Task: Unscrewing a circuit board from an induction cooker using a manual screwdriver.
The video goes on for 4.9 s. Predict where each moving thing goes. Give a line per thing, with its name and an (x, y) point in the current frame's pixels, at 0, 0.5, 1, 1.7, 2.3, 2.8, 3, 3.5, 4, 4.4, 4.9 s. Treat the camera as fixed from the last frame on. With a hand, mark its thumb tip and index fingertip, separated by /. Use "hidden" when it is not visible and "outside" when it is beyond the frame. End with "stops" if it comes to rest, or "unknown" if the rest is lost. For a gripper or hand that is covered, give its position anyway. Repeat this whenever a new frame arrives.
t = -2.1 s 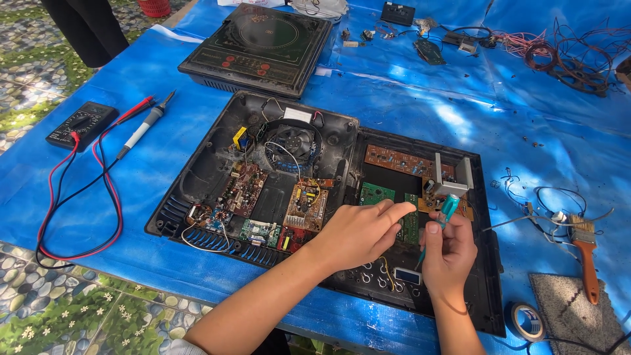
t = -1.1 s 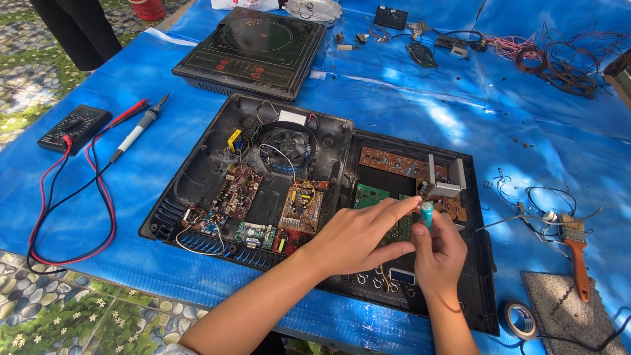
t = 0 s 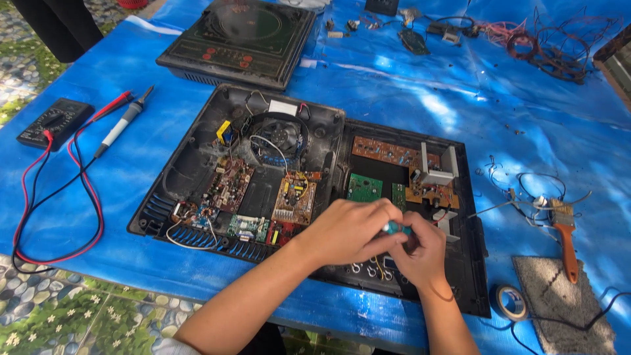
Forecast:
teal tester screwdriver: (396, 229) (431, 207) (372, 206) (350, 232) (347, 230) (347, 231) (349, 229) (349, 228) (348, 230) (351, 218) (350, 216)
left hand: (401, 238)/(399, 224) (319, 181)/(319, 173) (297, 197)/(308, 207) (294, 200)/(308, 213) stops
right hand: (386, 228)/(393, 236) (421, 211)/(422, 198) (366, 210)/(400, 180) (345, 232)/(369, 204) (342, 231)/(363, 202) (342, 233)/(364, 205) (346, 230)/(368, 201) (344, 230)/(367, 201) (343, 231)/(366, 202) (345, 218)/(366, 190) (347, 212)/(366, 186)

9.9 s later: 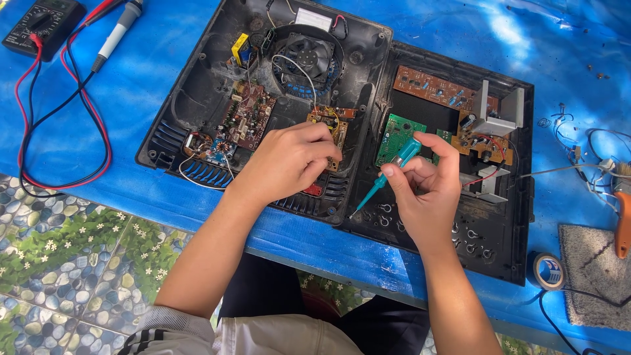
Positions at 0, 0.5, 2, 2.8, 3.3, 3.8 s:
teal tester screwdriver: (390, 170) (389, 171) (387, 169) (387, 170) (392, 169) (404, 167)
right hand: (387, 166)/(418, 138) (384, 168)/(416, 140) (382, 167)/(412, 138) (380, 169)/(409, 140) (386, 164)/(418, 137) (403, 161)/(447, 138)

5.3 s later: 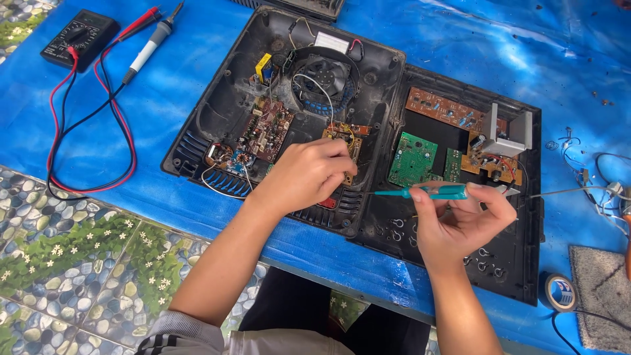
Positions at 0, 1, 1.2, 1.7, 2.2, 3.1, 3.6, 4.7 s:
teal tester screwdriver: (418, 192) (383, 157) (388, 163) (400, 177) (411, 174) (402, 176) (398, 178) (379, 173)
left hand: (337, 160)/(353, 177) (361, 151)/(360, 155) (377, 154)/(376, 155) (379, 167)/(375, 172) (375, 169)/(374, 176) (374, 167)/(374, 176) (373, 169)/(374, 175) (364, 159)/(367, 171)
right hand: (412, 188)/(471, 185) (369, 156)/(396, 128) (373, 161)/(407, 132) (388, 182)/(424, 155) (412, 171)/(451, 150) (399, 176)/(432, 154) (390, 177)/(421, 153) (368, 175)/(389, 146)

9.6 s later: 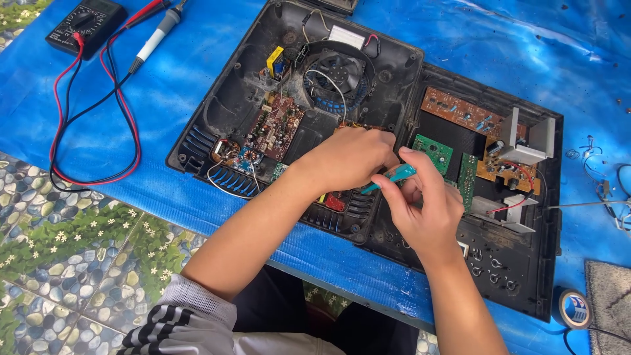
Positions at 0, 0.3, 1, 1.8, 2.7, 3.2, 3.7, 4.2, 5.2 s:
teal tester screwdriver: (390, 177) (396, 178) (415, 181) (424, 181) (424, 178) (437, 178) (473, 169) (486, 162) (494, 166)
left hand: (378, 164)/(382, 174) (380, 162)/(385, 174) (383, 161)/(390, 170) (381, 163)/(392, 177) (380, 161)/(392, 178) (382, 161)/(395, 178) (424, 166)/(422, 167) (425, 166)/(416, 171) (428, 156)/(417, 163)
right hand: (378, 178)/(403, 153) (385, 178)/(411, 153) (403, 179)/(439, 152) (413, 180)/(449, 155) (416, 175)/(455, 149) (433, 172)/(475, 150) (479, 168)/(529, 157) (479, 161)/(485, 146) (473, 160)/(466, 156)

